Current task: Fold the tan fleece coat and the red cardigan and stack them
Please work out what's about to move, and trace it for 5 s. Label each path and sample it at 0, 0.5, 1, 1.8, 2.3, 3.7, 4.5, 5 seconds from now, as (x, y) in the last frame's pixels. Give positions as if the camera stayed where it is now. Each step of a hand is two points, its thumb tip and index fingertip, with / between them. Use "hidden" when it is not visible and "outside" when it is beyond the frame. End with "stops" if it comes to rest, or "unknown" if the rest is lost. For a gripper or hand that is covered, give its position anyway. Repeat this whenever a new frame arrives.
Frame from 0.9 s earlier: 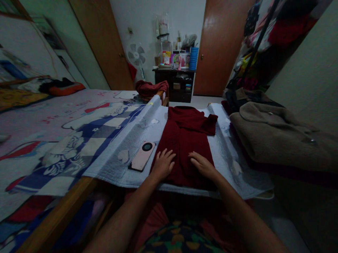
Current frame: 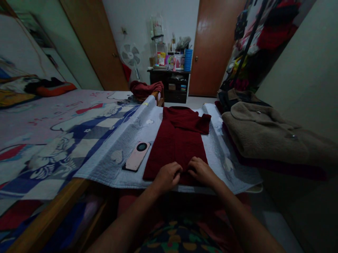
left hand: (178, 174)/(183, 174) (188, 177)/(196, 171) (184, 173)/(186, 173) (169, 138)/(170, 131) (169, 130)/(170, 129) (170, 116)/(172, 116) (171, 116)/(171, 113) (170, 115)/(170, 113)
right hand: (190, 170)/(188, 169) (202, 150)/(199, 151) (195, 165)/(192, 164) (194, 128)/(198, 121) (204, 118)/(204, 119) (182, 127)/(183, 123) (182, 127)/(183, 123) (185, 127)/(189, 124)

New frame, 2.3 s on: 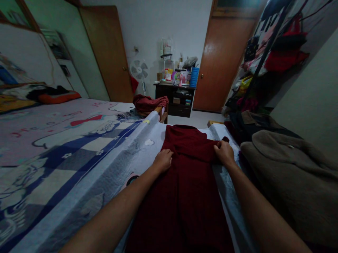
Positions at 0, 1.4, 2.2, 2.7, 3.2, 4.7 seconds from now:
red cardigan: (185, 176) (182, 166) (183, 165) (183, 163) stops
left hand: (171, 158)/(173, 155) (173, 137)/(176, 138) (175, 137)/(175, 133) (173, 135)/(174, 132) (180, 137)/(178, 132) (177, 138)/(179, 136)
right hand: (216, 146)/(216, 146) (187, 153)/(189, 147) (188, 153)/(189, 147) (192, 153)/(197, 150) (208, 148)/(206, 147) (203, 143)/(201, 144)

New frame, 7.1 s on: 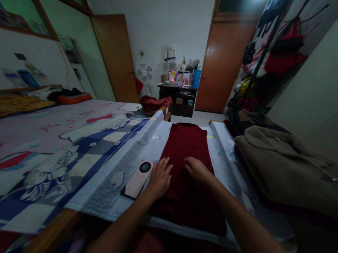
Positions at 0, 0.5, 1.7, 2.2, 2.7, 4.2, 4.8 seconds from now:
red cardigan: (186, 165) (186, 161) (187, 155) (188, 155) (186, 160) (187, 166) (190, 166)
left hand: (168, 176)/(173, 167) (176, 162)/(180, 160) (180, 130)/(181, 131) (179, 139)/(181, 137) (178, 159)/(178, 151) (182, 185)/(183, 175) (198, 175)/(200, 165)
right hand: (186, 165)/(183, 163) (181, 153)/(182, 146) (181, 155)/(182, 147) (181, 155)/(182, 146) (183, 155)/(183, 147) (213, 187)/(211, 183) unknown

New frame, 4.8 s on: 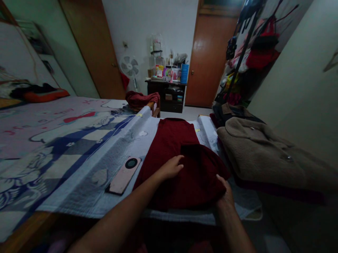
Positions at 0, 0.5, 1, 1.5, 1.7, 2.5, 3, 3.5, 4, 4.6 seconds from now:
left hand: (183, 165)/(185, 156) (199, 139)/(194, 133) (174, 139)/(170, 131) (169, 167)/(173, 157) (161, 159)/(162, 152) (152, 157)/(154, 150) (151, 166)/(151, 155) (151, 169)/(153, 159) (159, 166)/(161, 157) (172, 186)/(175, 173)

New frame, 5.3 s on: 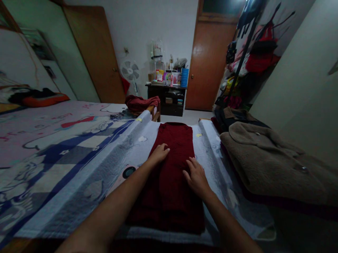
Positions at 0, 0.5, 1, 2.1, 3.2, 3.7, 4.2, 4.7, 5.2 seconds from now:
left hand: (169, 150)/(169, 147) (169, 145)/(168, 143) (182, 156)/(180, 147) (182, 156)/(179, 147) (180, 166)/(178, 156) (173, 190)/(176, 175) (163, 201)/(171, 197) (158, 232)/(167, 206) (161, 216)/(166, 203)
right hand: (185, 171)/(185, 161) (182, 174)/(182, 164) (182, 147)/(182, 141) (182, 138)/(184, 133) (179, 181)/(180, 167) (178, 193)/(177, 178) (174, 202)/(169, 199) (170, 218)/(166, 208) (167, 227)/(166, 205)

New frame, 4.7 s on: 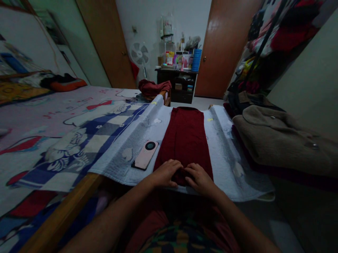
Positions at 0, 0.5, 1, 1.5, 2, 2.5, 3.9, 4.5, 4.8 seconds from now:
red cardigan: (186, 142) (186, 143) (186, 143) (186, 144) (186, 142) (186, 146) (194, 131) (189, 128) (187, 128)
left hand: (177, 186)/(184, 170) (179, 176)/(182, 168) (178, 180)/(183, 170) (179, 173)/(181, 171) (182, 166)/(191, 156) (185, 177)/(189, 170) (175, 120)/(180, 126) (176, 121)/(176, 119) (174, 122)/(172, 118)
right hand: (186, 178)/(183, 171) (183, 184)/(183, 170) (185, 177)/(182, 171) (185, 176)/(184, 169) (195, 166)/(190, 162) (193, 177)/(187, 172) (199, 112)/(197, 111) (190, 103)/(189, 101) (188, 105)/(188, 104)

